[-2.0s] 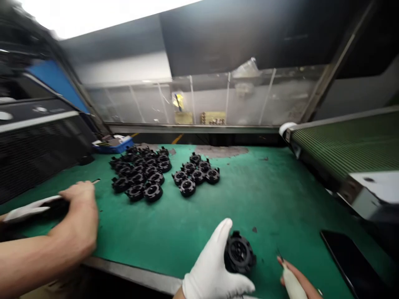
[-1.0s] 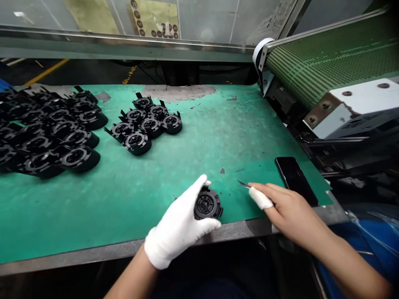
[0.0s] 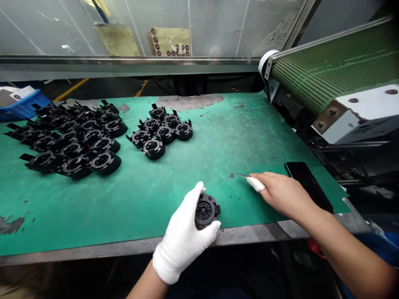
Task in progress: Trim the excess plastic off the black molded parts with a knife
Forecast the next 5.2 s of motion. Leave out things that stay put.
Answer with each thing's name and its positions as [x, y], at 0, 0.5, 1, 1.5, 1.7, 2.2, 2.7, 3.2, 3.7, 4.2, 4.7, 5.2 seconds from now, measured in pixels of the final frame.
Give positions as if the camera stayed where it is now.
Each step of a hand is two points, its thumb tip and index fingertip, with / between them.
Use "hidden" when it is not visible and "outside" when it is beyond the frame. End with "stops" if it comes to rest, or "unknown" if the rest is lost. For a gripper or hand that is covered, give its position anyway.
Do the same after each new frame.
round black molded plastic part: [206, 212] [191, 205] [192, 204] [191, 204] [193, 202] [195, 203] stops
small trimming knife: [248, 178] [227, 199] [210, 191] [228, 189] [217, 202] stops
left hand: [213, 218]/[202, 181] [200, 218]/[176, 180] [201, 210]/[185, 182] [185, 215]/[174, 181] [206, 219]/[184, 179] [209, 212]/[192, 181] [209, 213]/[192, 182] [209, 212]/[191, 183] [210, 217]/[195, 180] [211, 211]/[193, 182] [211, 214]/[195, 181] [211, 210]/[193, 182]
right hand: [258, 185]/[247, 179] [242, 205]/[226, 196] [223, 192]/[211, 187] [246, 198]/[228, 188] [236, 212]/[218, 201] [231, 212]/[216, 200] [238, 215]/[215, 197] [237, 221]/[218, 199] [233, 210]/[216, 197] [233, 214]/[217, 199] stops

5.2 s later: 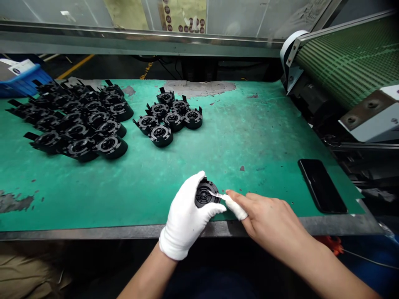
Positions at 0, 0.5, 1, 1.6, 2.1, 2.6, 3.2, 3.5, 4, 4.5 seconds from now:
small trimming knife: [224, 197] [225, 197] [234, 193] [223, 199] [217, 192] [218, 191] [222, 202] [219, 204] [220, 200] [225, 210]
left hand: [220, 203]/[202, 174] [220, 202]/[200, 175] [212, 202]/[202, 168] [206, 204]/[197, 170] [211, 205]/[197, 172] [214, 204]/[196, 173] [215, 208]/[196, 174] [218, 211]/[196, 174] [219, 211]/[197, 174] unknown
right hand: [245, 210]/[227, 193] [243, 210]/[228, 192] [253, 205]/[234, 192] [240, 206]/[225, 196] [238, 202]/[220, 190] [238, 200]/[223, 189] [236, 215]/[227, 218] [237, 222]/[225, 221] [238, 211]/[228, 213] [245, 219]/[236, 225]

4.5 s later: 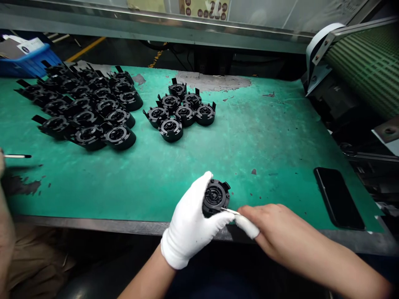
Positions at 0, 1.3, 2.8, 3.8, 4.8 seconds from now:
round black molded plastic part: hidden [216, 196] [221, 199] [223, 201] [229, 203]
small trimming knife: [236, 213] [239, 202] [241, 205] [240, 216] [246, 201]
right hand: [258, 226]/[247, 231] [261, 221]/[242, 212] [265, 225]/[245, 216] [263, 231]/[255, 242] [260, 211]/[245, 207]

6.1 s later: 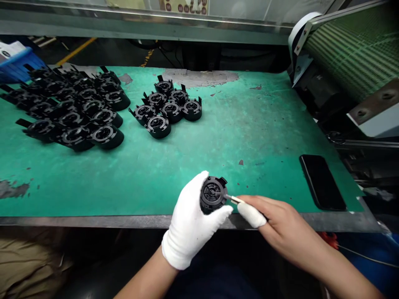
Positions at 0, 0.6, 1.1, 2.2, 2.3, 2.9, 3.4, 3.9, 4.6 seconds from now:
small trimming knife: [236, 199] [229, 192] [236, 204] [239, 199] [239, 199] [235, 191] [240, 210] [238, 213] [234, 207]
left hand: [227, 206]/[207, 175] [224, 204]/[210, 175] [230, 203]/[214, 180] [225, 214]/[218, 175] [222, 215]/[218, 173] [221, 208]/[220, 170] [235, 211]/[220, 178] [235, 213]/[219, 176] [235, 212]/[217, 176]
right hand: [249, 212]/[233, 207] [247, 199]/[233, 188] [255, 212]/[239, 202] [261, 207]/[243, 199] [259, 205]/[241, 198] [257, 197]/[239, 190] [263, 228]/[236, 207] [262, 228]/[236, 209] [257, 224]/[233, 205]

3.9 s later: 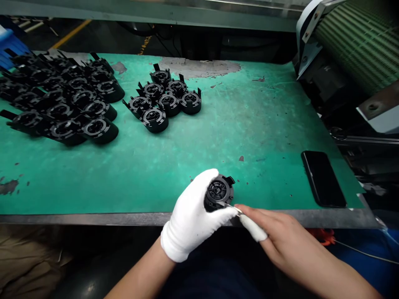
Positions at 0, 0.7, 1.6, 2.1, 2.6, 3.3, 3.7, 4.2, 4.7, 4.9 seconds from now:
round black molded plastic part: [219, 192] [218, 192] [220, 194] [209, 190] [210, 191] [214, 191] [213, 191] [213, 193] [212, 189] [211, 189]
small trimming knife: [237, 211] [233, 205] [234, 209] [238, 199] [231, 189] [229, 190] [227, 189] [235, 188] [231, 200] [233, 198]
left hand: [234, 212]/[218, 174] [234, 211]/[216, 173] [229, 210]/[218, 169] [220, 202]/[206, 165] [220, 200]/[205, 165] [224, 196]/[206, 169] [222, 194]/[206, 168] [224, 199]/[207, 168] [220, 201]/[213, 164] [219, 202]/[215, 163]
right hand: [261, 226]/[235, 207] [256, 222]/[232, 203] [261, 225]/[232, 210] [259, 206]/[238, 196] [254, 198]/[235, 185] [246, 200]/[232, 188] [244, 200]/[232, 188] [248, 199]/[234, 190] [257, 216]/[228, 196] [259, 214]/[230, 194]

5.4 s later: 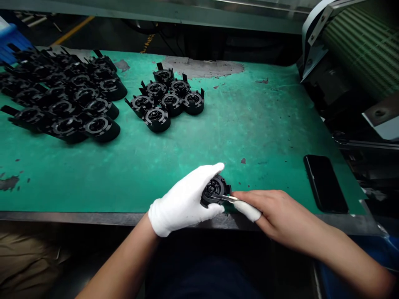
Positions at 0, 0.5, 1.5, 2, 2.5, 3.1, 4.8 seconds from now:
round black molded plastic part: [215, 190] [215, 192] [209, 190] [211, 190] [211, 191] [191, 190] [209, 228]
small trimming knife: [231, 199] [229, 201] [221, 223] [211, 230] [281, 223] [231, 194] [240, 238]
left hand: [219, 206]/[224, 166] [220, 207]/[226, 168] [217, 200]/[205, 170] [222, 203]/[203, 170] [220, 202]/[204, 173] [206, 204]/[181, 164] [207, 229]/[210, 211]
right hand: [256, 211]/[230, 195] [258, 210]/[227, 203] [224, 237]/[221, 248] [217, 233]/[203, 255] [285, 228]/[257, 252] [240, 205]/[228, 197] [239, 244]/[222, 233]

